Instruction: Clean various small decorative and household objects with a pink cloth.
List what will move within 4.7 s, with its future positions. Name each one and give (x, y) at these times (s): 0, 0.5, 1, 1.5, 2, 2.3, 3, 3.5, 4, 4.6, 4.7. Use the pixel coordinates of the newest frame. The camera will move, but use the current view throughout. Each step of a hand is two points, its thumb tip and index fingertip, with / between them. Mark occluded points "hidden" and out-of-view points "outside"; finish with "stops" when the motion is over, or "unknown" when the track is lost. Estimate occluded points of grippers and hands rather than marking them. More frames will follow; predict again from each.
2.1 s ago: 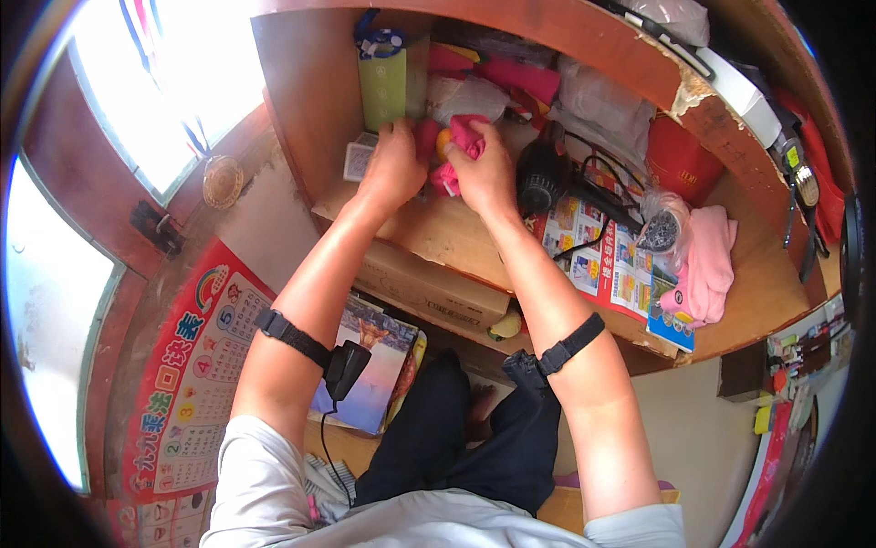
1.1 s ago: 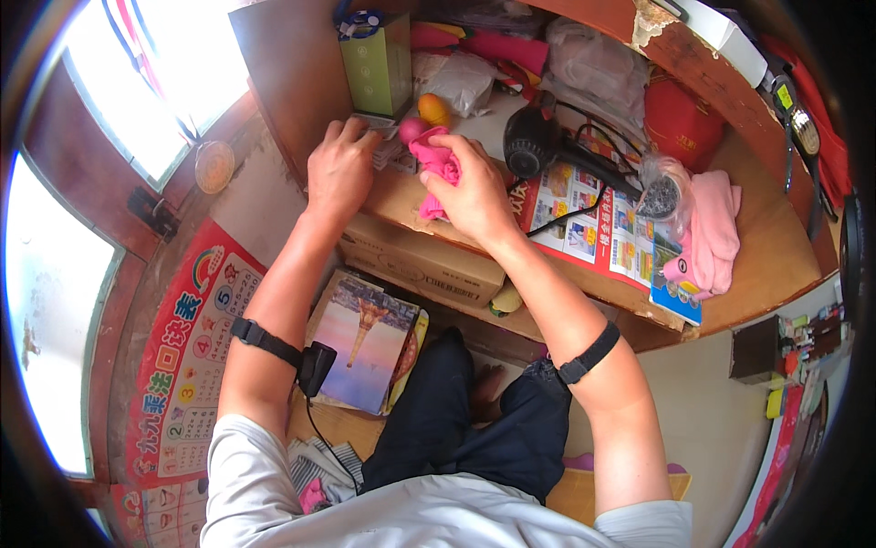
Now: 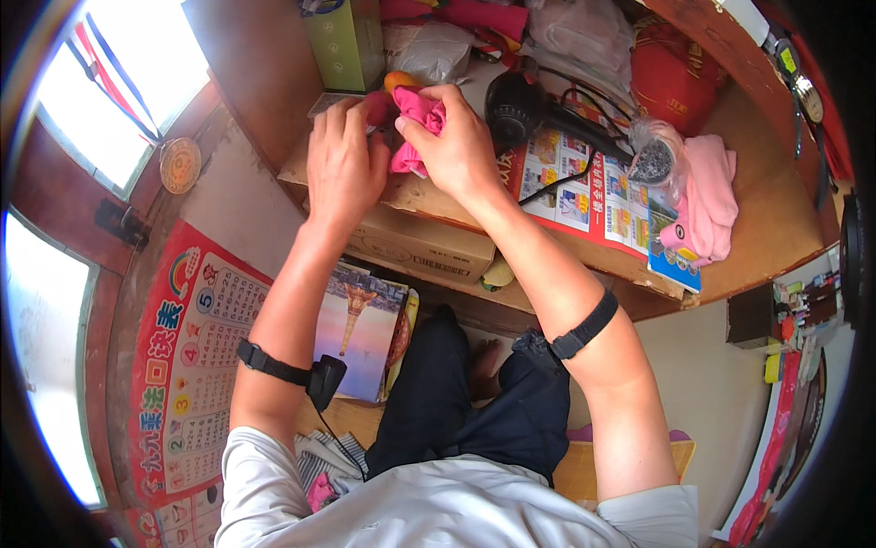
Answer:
bright pink cloth: (415, 126) (428, 165) stops
figurine with straw hat: (497, 274) (497, 274) (493, 274) (429, 249) (308, 119) (320, 113) (304, 106) stops
round purple toy: hidden hidden (553, 288) (553, 288) (553, 288) (553, 288) (553, 288) (553, 304) (315, 164) (334, 138) (334, 138)
white puppy toy with crown: hidden hidden (576, 297) (576, 297) (576, 297) (576, 297) (576, 297) (577, 314) (398, 140) (383, 129) (388, 128)
left hand: (369, 134)/(368, 98) (444, 258)/(445, 255) (494, 300)/(483, 271) (420, 273)/(413, 238) (310, 145)/(302, 127) (310, 139)/(307, 122) (528, 314)/(520, 284) (550, 321)/(538, 283) (336, 184)/(293, 146) (338, 150)/(301, 131) (340, 152)/(302, 132)
right hand: (398, 117)/(425, 92) (514, 251)/(518, 219) (493, 287)/(503, 258) (432, 268)/(454, 230) (315, 131)/(328, 122) (333, 138)/(335, 114) (576, 307)/(590, 283) (558, 323)/(576, 296) (379, 176)/(405, 108) (367, 149)/(391, 98) (375, 150)/(397, 100)

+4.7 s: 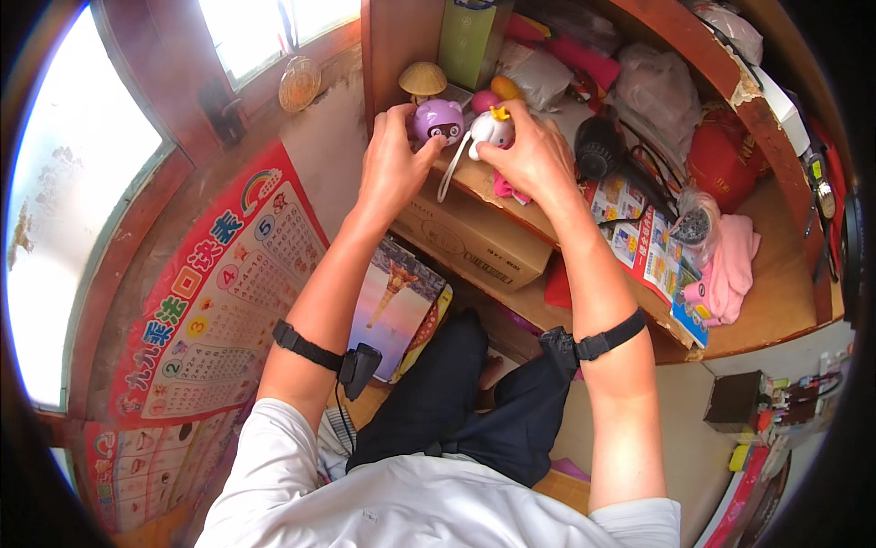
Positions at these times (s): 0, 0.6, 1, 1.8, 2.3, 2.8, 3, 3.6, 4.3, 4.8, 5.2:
bright pink cloth: (509, 189) (509, 189) (509, 189) (751, 64) (762, 100) (796, 234) (796, 254) (721, 268) (686, 339) (695, 261) (653, 269)
long white box: (782, 114) (782, 114) (782, 114) (782, 114) (782, 114) (782, 114) (782, 114) (790, 125) (745, 223) (584, 266) (588, 274)
left hand: (442, 136)/(409, 106) (450, 152)/(437, 143) (450, 138)/(424, 116) (556, 173)/(564, 119) (658, 181)/(704, 112) (770, 166)/(811, 142) (780, 123)/(781, 79) (788, 154)/(791, 108) (633, 345)/(679, 262) (525, 349)/(534, 268) (546, 325)/(540, 278)
right hand: (476, 145)/(505, 109) (485, 145)/(525, 118) (495, 151)/(535, 120) (719, 130)/(739, 84) (744, 139)/(754, 112) (773, 266)/(791, 255) (769, 288)/(797, 280) (710, 289)/(735, 276) (672, 376)/(711, 364) (681, 280)/(699, 248) (642, 276)/(658, 251)

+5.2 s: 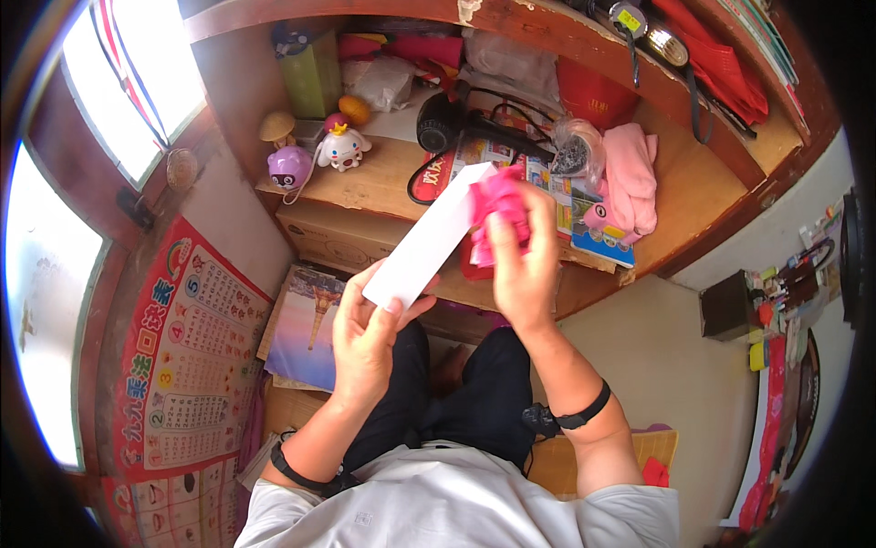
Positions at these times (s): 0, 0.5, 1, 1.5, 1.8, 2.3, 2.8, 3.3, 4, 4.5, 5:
bright pink cloth: (497, 208) (534, 200) (411, 276) (436, 270) (471, 269) (474, 278) (489, 287) (488, 281) (461, 321) (461, 314) (455, 322)
long white box: (428, 237) (440, 244) (437, 221) (462, 271) (430, 297) (438, 305) (468, 330) (486, 335) (452, 366) (436, 349) (426, 356)
left hand: (395, 293)/(392, 256) (378, 289)/(420, 277) (361, 286)/(410, 282) (428, 322)/(414, 275) (419, 333)/(409, 273) (408, 314)/(409, 266) (444, 356)/(441, 282) (467, 375)/(458, 300) (447, 394)/(441, 337) (416, 357)/(403, 335) (410, 346)/(409, 316)
right hand: (488, 219)/(497, 190) (536, 193)/(538, 176) (418, 317)/(405, 285) (446, 314)/(428, 289) (466, 304)/(457, 249) (478, 303)/(458, 260) (482, 312)/(468, 266) (480, 317)/(474, 275) (476, 344)/(448, 319) (471, 333)/(447, 301) (462, 343)/(437, 303)

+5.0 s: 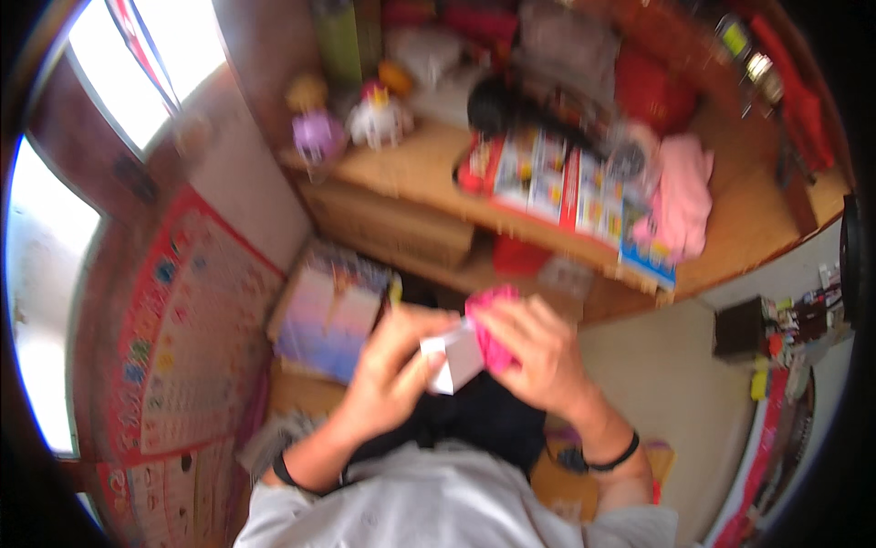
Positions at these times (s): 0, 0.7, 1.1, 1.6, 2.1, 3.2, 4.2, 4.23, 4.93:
bright pink cloth: (493, 326) (487, 348) (511, 333) (584, 313) (616, 310) (561, 317) (572, 201) stops
long white box: (454, 356) (407, 351) (318, 300) (344, 316) (381, 312) (305, 293) (298, 301) stops
left hand: (444, 349)/(448, 316) (333, 341)/(357, 334) (284, 317)/(291, 313) (294, 321)/(282, 310) (374, 339)/(366, 305) (323, 317)/(296, 286) outside outside outside
right hand: (497, 348)/(477, 305) (470, 371)/(485, 321) (492, 345)/(509, 316) (568, 322)/(593, 289) (609, 311)/(622, 285) (551, 320)/(565, 291) (630, 88)/(655, 8) (636, 58)/outside (618, 1)/outside

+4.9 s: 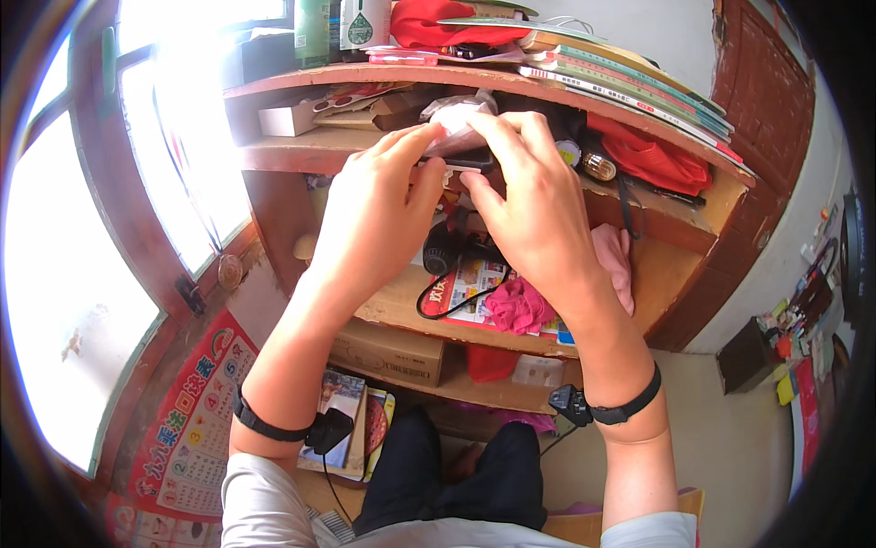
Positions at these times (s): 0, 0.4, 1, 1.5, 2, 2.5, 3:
white plastic packet with black phone: (458, 126) (454, 167) (415, 291) (402, 351) (338, 398) (306, 491) (312, 499)
left hand: (433, 166)/(436, 124) (392, 183)/(436, 172) (411, 340)/(397, 298) (396, 376)/(390, 359) (331, 416)/(335, 404) (320, 510)/(315, 499) (326, 509)/(326, 508)
right hand: (475, 173)/(475, 114) (489, 239)/(486, 186) (452, 380)/(490, 314) (438, 382)/(444, 349) (458, 397)/(455, 381) (326, 491)/(323, 471) (343, 507)/(340, 490)

